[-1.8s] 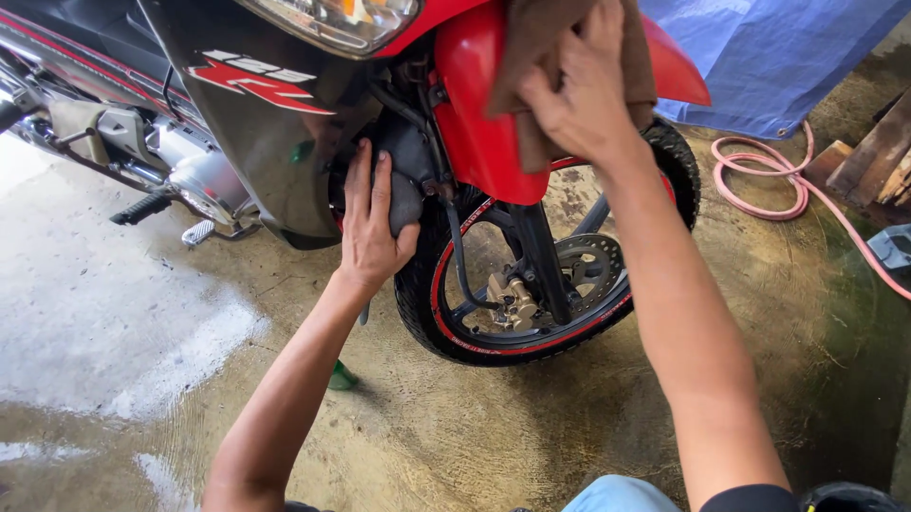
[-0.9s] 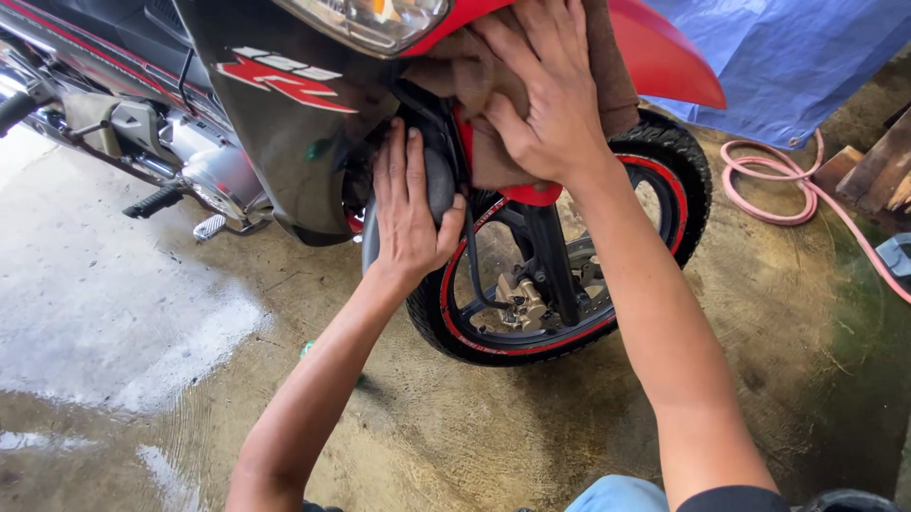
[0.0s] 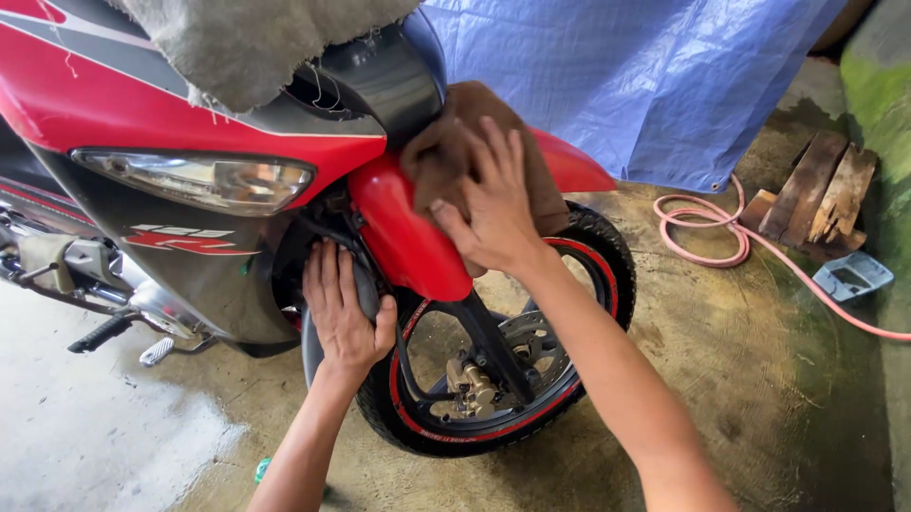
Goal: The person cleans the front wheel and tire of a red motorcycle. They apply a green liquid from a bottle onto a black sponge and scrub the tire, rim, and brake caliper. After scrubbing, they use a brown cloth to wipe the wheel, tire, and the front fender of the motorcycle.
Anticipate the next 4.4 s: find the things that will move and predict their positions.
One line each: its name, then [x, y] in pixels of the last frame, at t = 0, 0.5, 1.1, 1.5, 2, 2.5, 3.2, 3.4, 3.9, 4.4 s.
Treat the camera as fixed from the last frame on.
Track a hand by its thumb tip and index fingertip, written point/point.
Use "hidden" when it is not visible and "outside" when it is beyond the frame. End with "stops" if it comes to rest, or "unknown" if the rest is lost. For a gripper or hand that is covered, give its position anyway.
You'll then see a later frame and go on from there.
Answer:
brown cloth: [477, 164] [606, 172] [496, 155] [600, 182] [445, 182] [433, 228] [347, 260] [334, 273] [280, 292] [276, 364]
round black sponge: [362, 289] [361, 289] [367, 289] [363, 286] [359, 283] [348, 285] [307, 341] [273, 342] [216, 372] [215, 361]
left hand: [394, 298]/[348, 247] [394, 298]/[350, 248] [393, 294]/[349, 250] [394, 293]/[347, 249] [390, 293]/[341, 246] [371, 301]/[340, 247] [324, 342]/[292, 302] [281, 364]/[261, 321] [221, 389]/[233, 369] [215, 379]/[229, 355]
right hand: [445, 204]/[454, 169] [592, 148]/[589, 161] [474, 178]/[471, 169] [602, 167]/[592, 173] [405, 223]/[422, 227] [417, 297]/[392, 258] [333, 322]/[305, 272] [307, 321]/[274, 275] [275, 329]/[271, 300] [279, 374]/[263, 356]

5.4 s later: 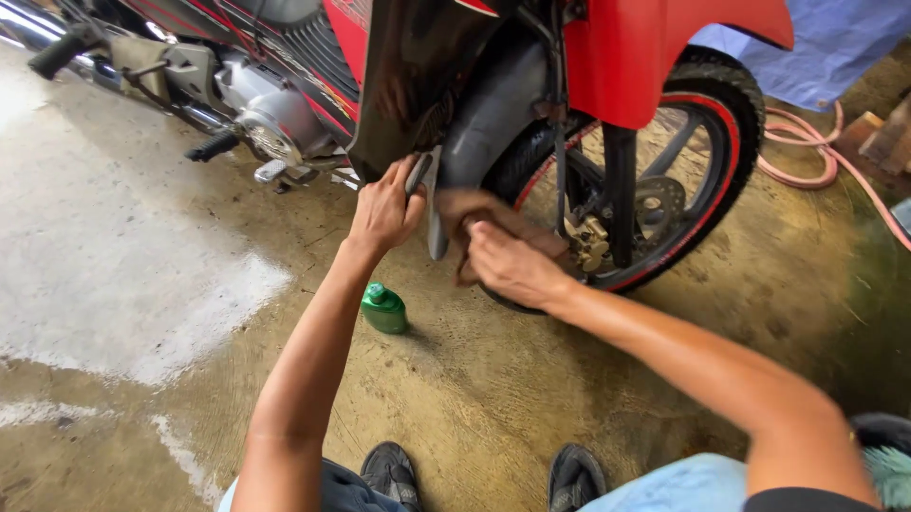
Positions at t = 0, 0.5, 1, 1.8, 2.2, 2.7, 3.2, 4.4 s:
brown cloth: [487, 230] [541, 268] [564, 136] [732, 195] [643, 159] [636, 159] [663, 234] [635, 207]
round black sponge: [417, 174] [484, 155] [507, 132] [555, 168] [549, 190] [549, 199] [546, 196] [544, 193]
left hand: [418, 195]/[417, 156] [497, 165]/[480, 115] [524, 149]/[503, 93] [566, 178]/[569, 125] [549, 202]/[569, 161] [567, 212]/[571, 166] stops
right hand: [482, 256]/[472, 244] [576, 293]/[555, 272] [564, 153]/[587, 128] [752, 201]/[806, 189] [623, 173]/[659, 136] [614, 156]/[613, 161] [667, 264]/[664, 234] [643, 229]/[633, 206]

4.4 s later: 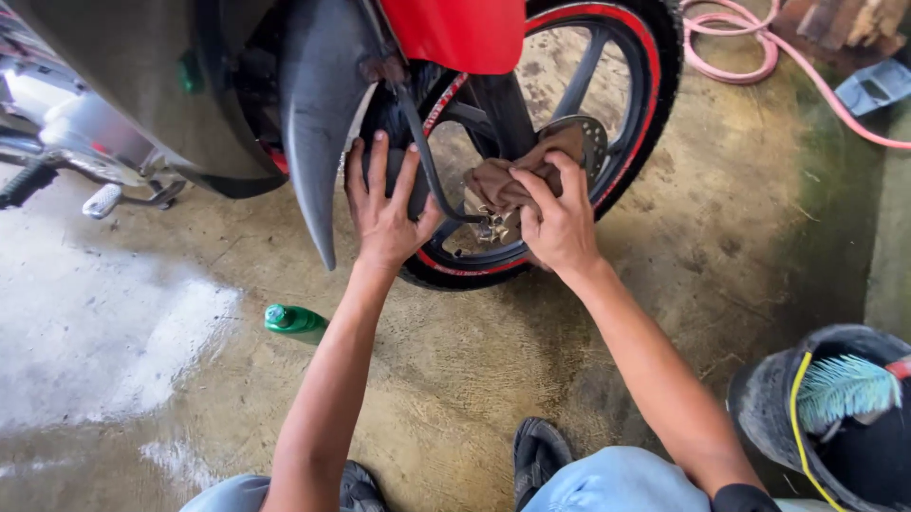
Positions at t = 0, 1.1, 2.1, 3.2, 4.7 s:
brown cloth: [520, 174] [562, 198] [389, 225] [488, 267] [557, 241]
round black sponge: [401, 181] [403, 187] [373, 292] [404, 296] [492, 269]
left hand: [435, 190]/[424, 148] [420, 187]/[421, 155] [378, 291]/[353, 259] [416, 297]/[397, 273] [485, 277]/[495, 248]
right hand: [535, 197]/[515, 174] [574, 196]/[568, 163] [396, 242]/[385, 225] [497, 277]/[488, 255] [551, 238]/[569, 225]

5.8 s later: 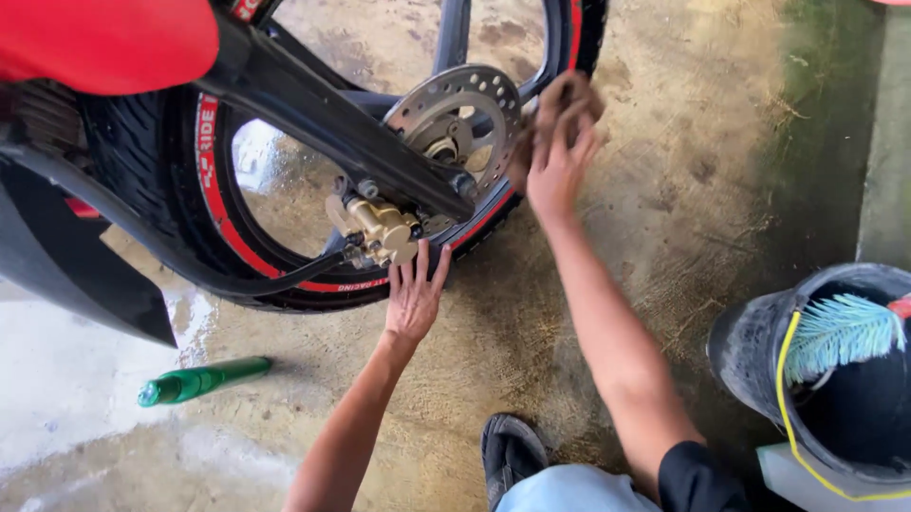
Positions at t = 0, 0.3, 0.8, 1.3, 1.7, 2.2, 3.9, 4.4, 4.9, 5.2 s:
brown cloth: [552, 125] [556, 132] outside [558, 46] outside outside [548, 9] outside [536, 171] [507, 186]
round black sponge: [427, 263] [431, 273] [430, 270] [420, 268] [448, 277] [361, 111] [359, 114] [367, 124] [353, 119] [348, 124]
left hand: [434, 284]/[445, 247] [431, 284]/[448, 250] [430, 292]/[443, 248] [423, 293]/[441, 250] [444, 286]/[472, 254] [367, 119]/[351, 45] [353, 120]/[351, 49] [365, 132]/[355, 65] [350, 128]/[356, 60] [352, 133]/[354, 66]
right hand: [536, 143]/[551, 122] [543, 140]/[560, 126] outside [552, 60]/[567, 26] outside outside [514, 7]/outside outside [527, 159]/[553, 154] [519, 133]/[510, 149]

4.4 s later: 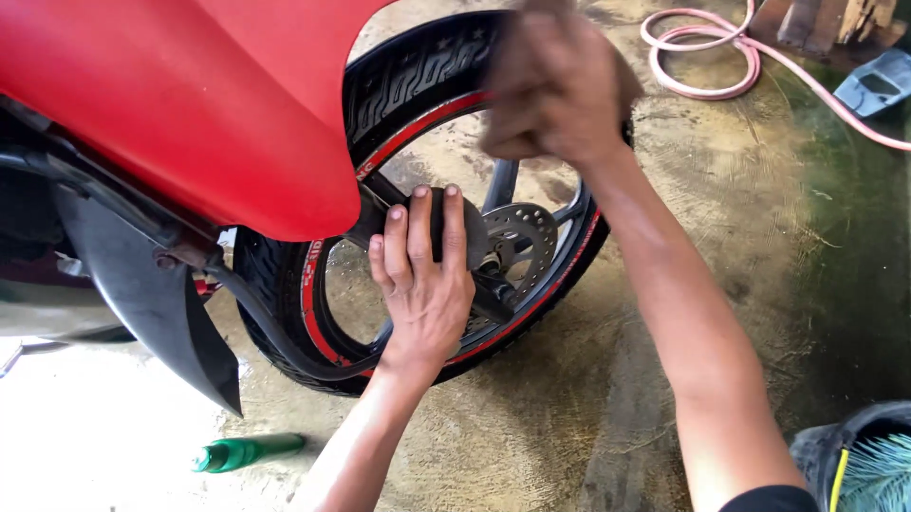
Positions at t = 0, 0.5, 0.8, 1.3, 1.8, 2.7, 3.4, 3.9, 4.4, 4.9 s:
brown cloth: [548, 82] [578, 260] [552, 274] [570, 271] [535, 202] [506, 80] [612, 205] [601, 119] [606, 244] [503, 203]
round black sponge: [450, 233] [443, 232] [439, 237] [423, 262] [430, 271] [454, 250] [451, 250] [449, 253] [445, 246] [445, 255]
motorcycle front wheel with red rim stripe: [438, 213] [438, 213] [438, 213] [461, 224] [484, 240] [455, 239] [441, 231] [441, 231] [441, 231] [433, 238]
left hand: [445, 238]/[448, 190] [440, 240]/[451, 188] [441, 244]/[448, 193] [423, 263]/[437, 221] [421, 281]/[435, 231] [452, 255]/[453, 215] [449, 251]/[448, 213] [441, 255]/[449, 215] [449, 249]/[450, 214] [445, 259]/[446, 217]
right hand: [550, 57]/[539, 30] [570, 248]/[595, 245] [567, 229]/[555, 240] [595, 241]/[578, 242] [520, 190]/[534, 226] [480, 128]/[467, 54] [585, 208]/[599, 182] [565, 124]/[593, 92] [602, 257]/[594, 246] [551, 193]/[534, 196]

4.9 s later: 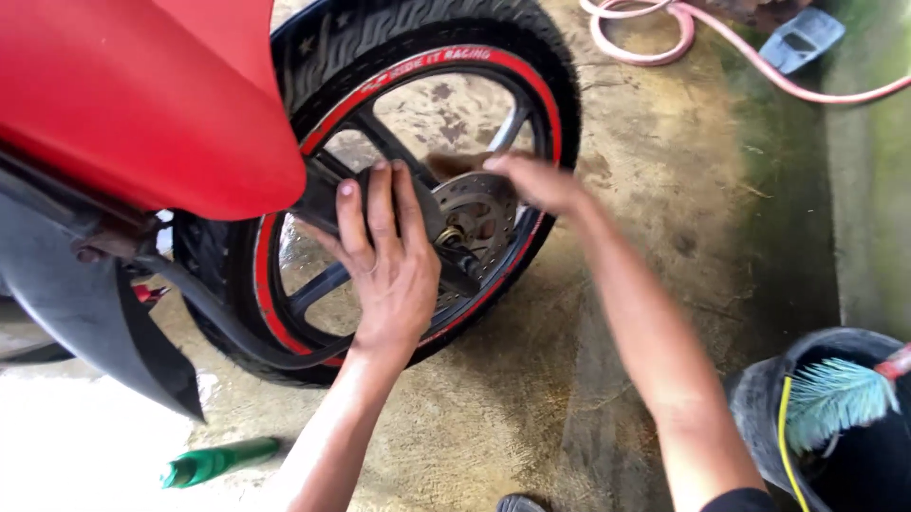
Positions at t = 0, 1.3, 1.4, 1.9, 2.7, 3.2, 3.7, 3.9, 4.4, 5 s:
brown cloth: [463, 166] [545, 66] [460, 85] [420, 160] [455, 172] [496, 291] [444, 491] [413, 412] [336, 358] [345, 393]
round black sponge: [404, 210] [451, 295] [452, 309] [434, 359] [420, 378] [429, 448] [460, 432] [471, 445] [495, 310] [486, 343]
motorcycle front wheel with red rim stripe: [391, 196] [416, 206] stops
left hand: [405, 217]/[403, 170] [447, 315]/[474, 262] [448, 331]/[479, 280] [426, 389]/[448, 336] [408, 389]/[429, 347] [405, 429]/[424, 413] [460, 433]/[453, 418] [461, 457]/[436, 429] [390, 405]/[401, 392] [367, 451]/[378, 443]
right hand: [509, 154]/[493, 160] [509, 84]/[532, 36] [444, 119]/[466, 68] [421, 168]/[430, 144] [449, 171]/[450, 167] [505, 315]/[509, 251] [451, 473]/[457, 372] [466, 442]/[467, 390] [509, 319]/[491, 298] [488, 347]/[469, 332]

